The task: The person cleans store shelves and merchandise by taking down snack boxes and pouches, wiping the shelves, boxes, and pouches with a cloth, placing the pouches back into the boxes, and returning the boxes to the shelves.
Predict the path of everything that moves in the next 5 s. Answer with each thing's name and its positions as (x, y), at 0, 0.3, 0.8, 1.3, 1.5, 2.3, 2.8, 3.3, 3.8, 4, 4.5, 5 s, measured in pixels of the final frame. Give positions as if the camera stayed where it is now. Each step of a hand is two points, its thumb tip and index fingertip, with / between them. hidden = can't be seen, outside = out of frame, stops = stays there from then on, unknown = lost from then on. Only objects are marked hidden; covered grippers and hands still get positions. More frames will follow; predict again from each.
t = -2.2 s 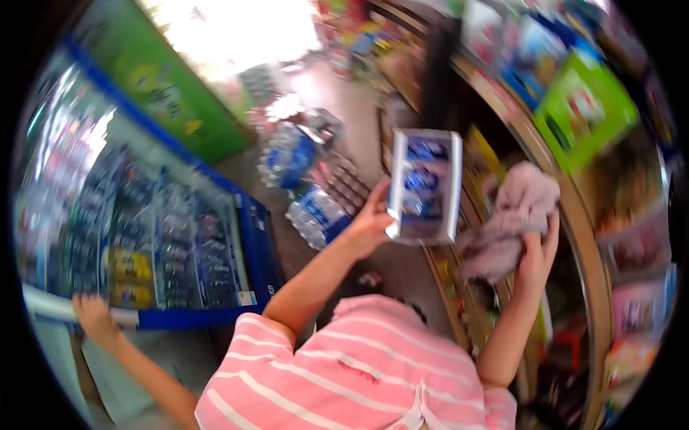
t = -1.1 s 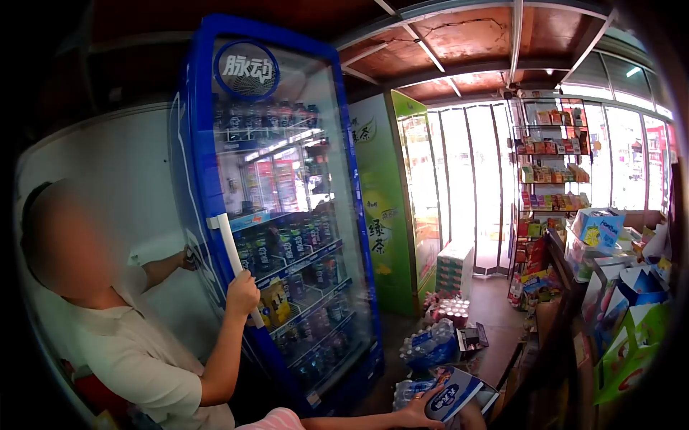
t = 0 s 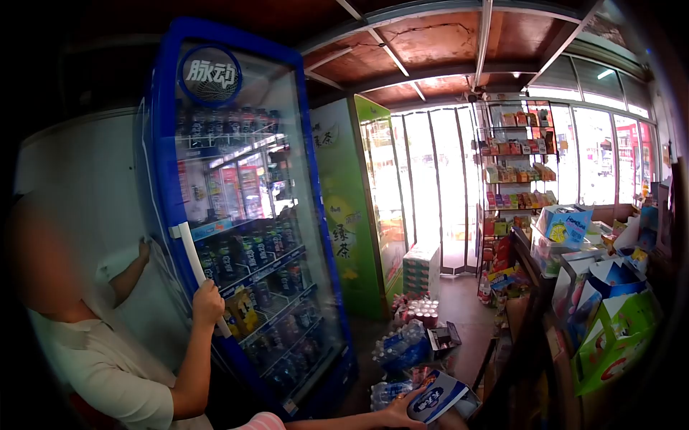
blue and white snack box: (440, 398) (446, 399) (421, 385) (427, 374) (433, 374) (449, 375) (455, 375) outside outside outside outside (580, 410)
pink cleaning cloth: (465, 410) (467, 411) (451, 398) (496, 390) (492, 394) (484, 373) (510, 405) outside hidden hidden hidden outside
left hand: (421, 426)/(422, 389) (426, 429)/(434, 388) (415, 406)/(407, 379) (404, 382)/(415, 384) (408, 382)/(418, 385) (426, 392)/(427, 378) (420, 386)/(442, 386) outside/(494, 426) (629, 361)/(643, 348) unknown
right hand: (434, 394)/(441, 385) (441, 395)/(449, 387) (466, 390)/(475, 378) (513, 383)/(523, 365) (508, 387)/(505, 382) (470, 384)/(476, 377) (486, 424)/(513, 408) outside unknown

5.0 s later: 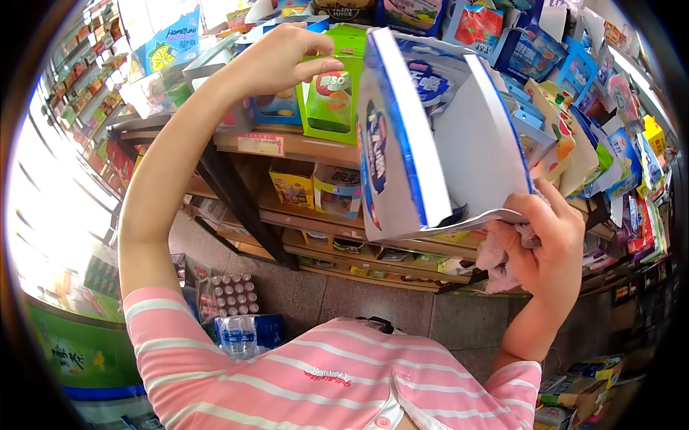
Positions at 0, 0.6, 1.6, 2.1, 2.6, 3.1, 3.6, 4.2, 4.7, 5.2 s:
blue and white snack box: (436, 138) (408, 105) (510, 110) (493, 126) stops
pink cleaning cloth: (504, 256) (483, 213) (529, 181) (549, 182) (552, 188) (580, 174) (576, 175) (551, 194) stops
grey windowed snack box: (479, 115) (479, 115) (478, 107) (488, 109) (477, 120) (477, 120) (477, 120) (471, 126) (465, 132) (467, 134)
red and silver snack pouches: (474, 118) (474, 118) (474, 118) (474, 118) (474, 118) (476, 129) (465, 134) (463, 129) (480, 67) (365, 162)
left hand: (335, 68)/(319, 68) (330, 59)/(327, 54) (454, 105)/(450, 63) (434, 92)/(446, 63) (477, 108)/(486, 84) (493, 113)/(484, 107) (482, 116)/(470, 106) (490, 108)/(477, 101) (519, 21)/(500, 12) (355, 127)/(334, 119)
right hand: (497, 224)/(517, 207) (449, 120)/(458, 103) (519, 119)/(518, 122) (539, 137)/(544, 147) (553, 149)/(558, 127) (595, 144)/(598, 129) (581, 144)/(587, 119) (540, 155)/(536, 126) (535, 160)/(534, 138) (550, 203)/(565, 165)

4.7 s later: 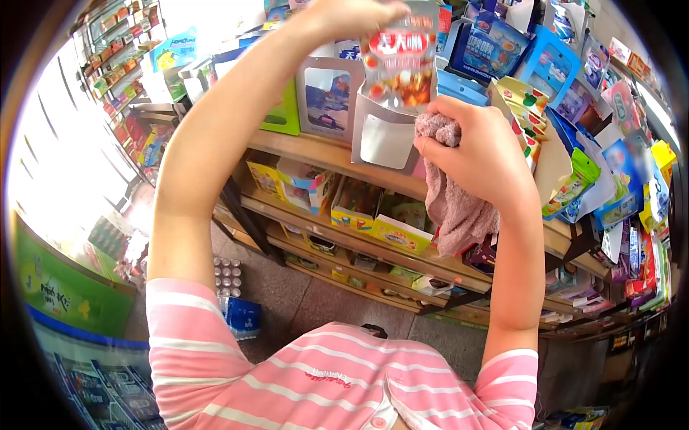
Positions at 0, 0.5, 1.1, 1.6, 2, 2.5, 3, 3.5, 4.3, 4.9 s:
pink cleaning cloth: (454, 193) (461, 192) (329, 227) (353, 242) (361, 255) (336, 241) (367, 279) (367, 266) (362, 250) (369, 261)
red and silver snack pouches: (399, 59) (269, 146) (307, 248) (334, 244) (340, 245) (329, 253) (341, 232) (333, 226) (331, 243) (344, 234)
left hand: outside (222, 112)/(223, 109) (313, 236)/(320, 224) (334, 248)/(324, 225) (337, 255)/(338, 262) (339, 258)/(334, 258) (326, 226)/(333, 221) (314, 220)/(321, 214) (323, 239)/(334, 237) (346, 260)/(341, 238)
right hand: (430, 142)/(436, 119) (455, 195)/(489, 152) (322, 260)/(327, 221) (346, 225)/(353, 210) (365, 219)/(368, 211) (338, 239)/(341, 214) (369, 219)/(349, 218) (376, 232)/(357, 230) (352, 251)/(362, 232) (363, 237)/(366, 222)

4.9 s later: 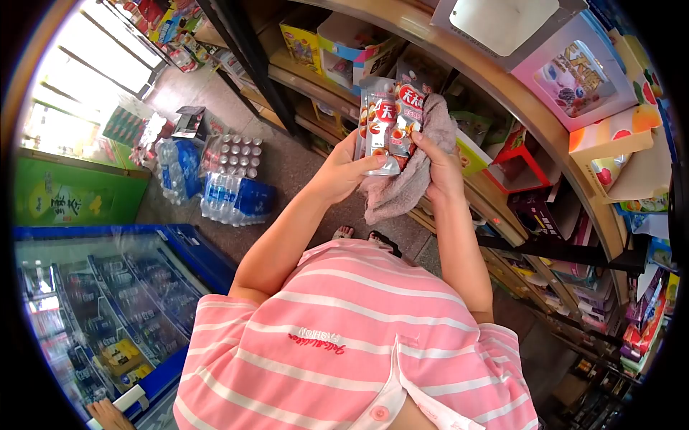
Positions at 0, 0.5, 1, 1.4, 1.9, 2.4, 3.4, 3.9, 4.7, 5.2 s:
pink cleaning cloth: (415, 167) (425, 159) (395, 185) (385, 115) (417, 151) (411, 183) (390, 201) (417, 154) (406, 131) (376, 115)
red and silver snack pouches: (391, 124) (381, 117) (380, 120) (369, 153) (371, 130) (351, 122) (384, 143) (366, 136) (367, 134) (358, 142)
left hand: (387, 158)/(385, 128) (360, 133)/(366, 131) (368, 126)/(377, 125) (380, 154)/(375, 147) (368, 143)/(368, 142) (327, 112)/(347, 117) (359, 125)/(380, 129) (341, 122)/(361, 127) (360, 154)/(352, 159) (360, 158)/(354, 161)
right hand: (416, 134)/(422, 116) (426, 133)/(440, 115) (397, 145)/(411, 124) (376, 138)/(393, 104) (431, 123)/(417, 121) (443, 138)/(441, 125) (396, 152)/(396, 131) (406, 137)/(421, 120) (408, 94)/(412, 93) (374, 114)/(392, 94)

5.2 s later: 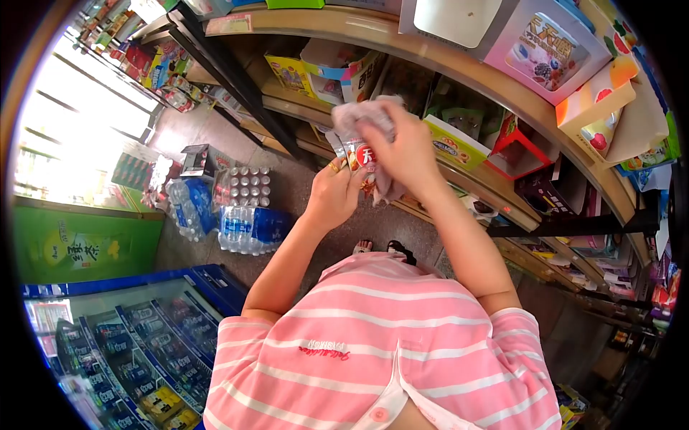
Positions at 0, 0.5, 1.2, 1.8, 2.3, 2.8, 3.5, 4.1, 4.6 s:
pink cleaning cloth: (366, 129) (354, 129) (424, 160) (349, 155) (418, 155) (427, 169) (417, 177) (412, 175) (403, 147)
red and silver snack pouches: (355, 157) (350, 172) (368, 139) (366, 119) (358, 139) (366, 134) (387, 126) (380, 123) (354, 115)
left hand: (360, 172)/(354, 176) (334, 142)/(351, 130) (333, 134)/(356, 130) (350, 137)/(362, 113) (348, 128)/(372, 109) (341, 125)/(358, 114) (359, 115)/(364, 118) (352, 127)/(321, 83) (335, 121)/(345, 99)
right hand: (364, 129)/(378, 107) (344, 164)/(347, 127) (439, 133)/(434, 123) (345, 193)/(337, 155) (418, 174)/(408, 133) (426, 179)/(418, 155) (410, 150)/(404, 119) (396, 136)/(403, 107) (375, 131)/(396, 97)

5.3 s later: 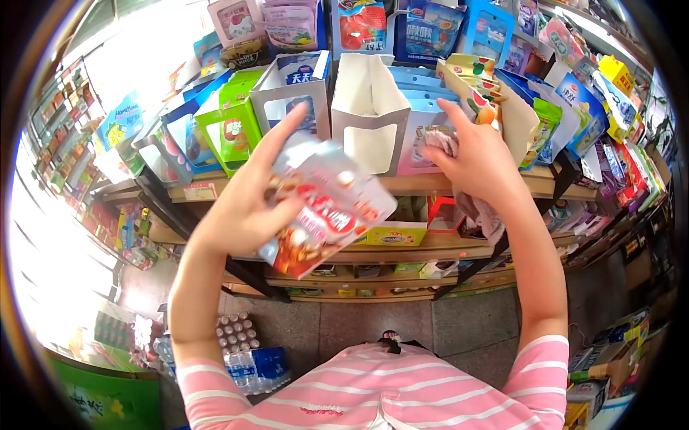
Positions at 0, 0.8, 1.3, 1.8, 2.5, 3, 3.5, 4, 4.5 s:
pink cleaning cloth: (465, 183) (463, 179) (449, 171) (449, 179) (449, 178) (476, 153) (374, 118) (402, 108) (416, 111)
grey windowed snack box: (369, 116) (353, 106) (361, 107) (372, 111) (361, 103) (359, 109) (351, 112) (357, 106) (360, 106)
red and silver snack pouches: (323, 210) (327, 160) (340, 164) (364, 180) (337, 156) (305, 181) (318, 186) (332, 159) (343, 144)
left hand: (287, 194)/(297, 117) (304, 140)/(313, 115) (323, 147)/(332, 126) (333, 163)/(347, 144) (323, 125)/(335, 105) (278, 155)/(297, 111) (331, 139)/(328, 95) (321, 127)/(329, 90) (321, 126)/(337, 97)
right hand: (431, 150)/(442, 108) (431, 122)/(453, 129) (429, 128)/(455, 138) (424, 128)/(453, 137) (422, 122)/(448, 128) (482, 77)/(480, 84) (383, 68)/(367, 60) (358, 114)/(359, 109) (368, 113)/(363, 113)

